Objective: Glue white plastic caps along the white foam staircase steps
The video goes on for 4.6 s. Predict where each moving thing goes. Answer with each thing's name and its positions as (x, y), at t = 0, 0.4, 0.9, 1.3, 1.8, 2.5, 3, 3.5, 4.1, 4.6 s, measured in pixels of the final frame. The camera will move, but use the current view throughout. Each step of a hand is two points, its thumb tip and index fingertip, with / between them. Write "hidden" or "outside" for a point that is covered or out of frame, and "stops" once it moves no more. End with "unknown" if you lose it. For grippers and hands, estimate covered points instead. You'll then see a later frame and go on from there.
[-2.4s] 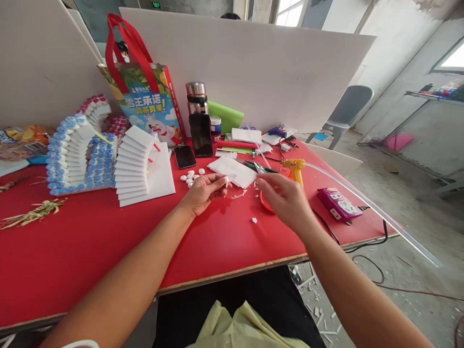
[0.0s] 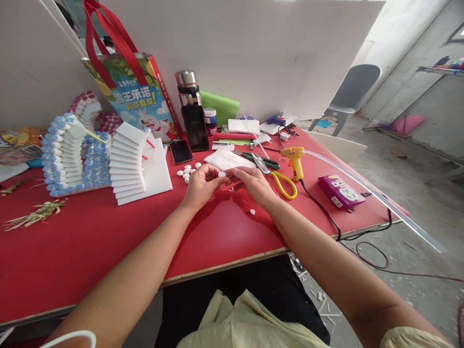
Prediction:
right hand: (232, 169)/(226, 175) (230, 170)/(221, 176) (229, 170)/(221, 178) (230, 169)/(221, 177) (235, 165)/(228, 171) (234, 171)/(234, 176) (231, 177)/(231, 177) (231, 177)/(229, 172) (227, 180)/(220, 178) (226, 177)/(227, 176)

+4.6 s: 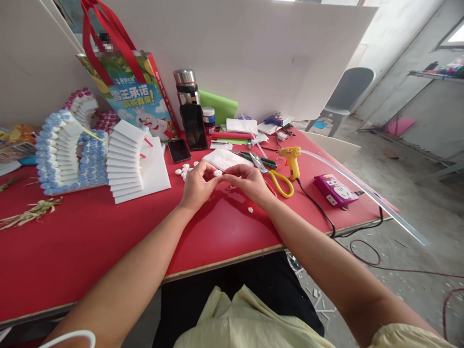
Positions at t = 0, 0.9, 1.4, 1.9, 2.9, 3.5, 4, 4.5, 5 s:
yellow hot glue gun: (292, 156) (292, 156) (292, 156) (292, 156) (292, 156) (292, 156) (292, 156) (291, 155) (251, 166)
left hand: (226, 175)/(216, 174) (228, 177)/(217, 175) (228, 174)/(222, 170) (221, 167)/(225, 164) (227, 174)/(226, 173) (228, 178)/(229, 177) (225, 176)/(225, 175) (223, 173)/(223, 174) (218, 170)/(218, 172)
right hand: (225, 175)/(225, 174) (232, 172)/(234, 179) (226, 180)/(223, 172) (227, 173)/(225, 174) (229, 173)/(227, 169) (230, 175)/(228, 177) (286, 174)/(289, 171) (283, 164)/(287, 165) (244, 175)/(245, 182)

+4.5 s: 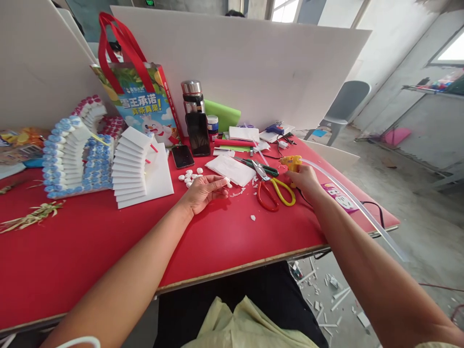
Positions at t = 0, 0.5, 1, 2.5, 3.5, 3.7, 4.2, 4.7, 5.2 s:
yellow hot glue gun: (294, 163) (256, 175) (254, 181) (255, 181) (256, 180) (256, 180) (255, 180) (279, 172) (294, 166)
right hand: (285, 172)/(289, 173) (248, 183)/(249, 190) (245, 187)/(250, 199) stops

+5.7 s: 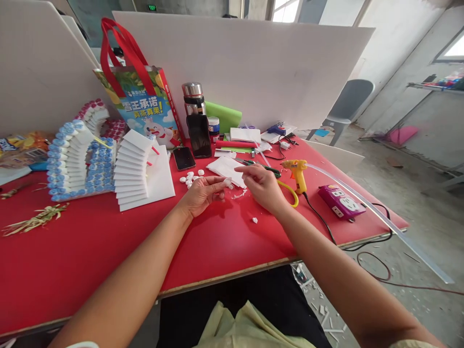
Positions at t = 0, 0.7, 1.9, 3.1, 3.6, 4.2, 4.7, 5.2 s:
left hand: (228, 184)/(230, 182) (230, 184)/(232, 183) (231, 185)/(231, 185) (237, 189)/(231, 185) (236, 189)/(231, 187) (237, 193)/(232, 192) (225, 175)/(226, 174) (231, 182)/(230, 179)
right hand: (247, 178)/(236, 173) (240, 184)/(229, 181) (235, 190)/(227, 184) (237, 185)/(234, 183) (239, 188)/(230, 186) (239, 190)/(233, 190) (241, 184)/(236, 183) (234, 187)/(234, 187)

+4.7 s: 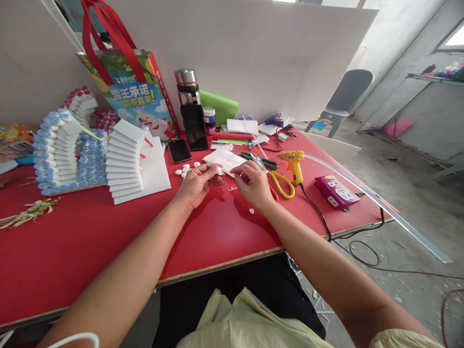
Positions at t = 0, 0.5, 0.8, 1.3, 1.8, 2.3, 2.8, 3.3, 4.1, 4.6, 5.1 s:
small white cap piece: (220, 171) (226, 174) (223, 172) (222, 172) (225, 171) (228, 174) (230, 174) (232, 175) (233, 177) (230, 176) (229, 175)
red and yellow handled scissors: (270, 177) (270, 177) (270, 177) (269, 181) (259, 191) (249, 190) (248, 191) (248, 193) (261, 188) (265, 184) (260, 188)
left hand: (220, 167)/(221, 166) (226, 173)/(225, 170) (224, 172)/(223, 169) (220, 172)/(222, 167) (223, 173)/(223, 168) (230, 178)/(231, 174) (230, 177)/(231, 174) (230, 179)/(231, 175) (231, 179)/(232, 172) (227, 175)/(230, 171) (227, 177)/(230, 170)
right hand: (237, 175)/(231, 175) (229, 178)/(230, 178) (254, 172)/(256, 173) (270, 192)/(273, 181) (252, 206)/(256, 187) (240, 204)/(246, 185) (239, 203)/(245, 188) (240, 202)/(246, 190) (251, 194)/(255, 186) (252, 194)/(260, 182) (249, 200)/(256, 183)

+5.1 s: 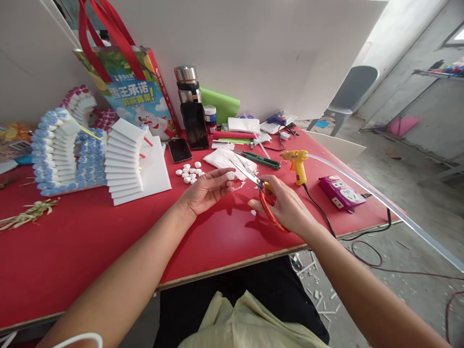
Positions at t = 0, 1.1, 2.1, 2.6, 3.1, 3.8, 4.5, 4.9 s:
red and yellow handled scissors: (263, 189) (255, 194) (256, 195) (265, 189) (261, 193) (255, 194) (269, 189) (276, 186)
right hand: (252, 202)/(258, 184) (244, 207)/(252, 189) (247, 204)/(251, 193) (257, 194)/(261, 187) (251, 205)/(256, 187) (244, 203)/(251, 189) (259, 194)/(265, 188) (266, 192)/(273, 186)

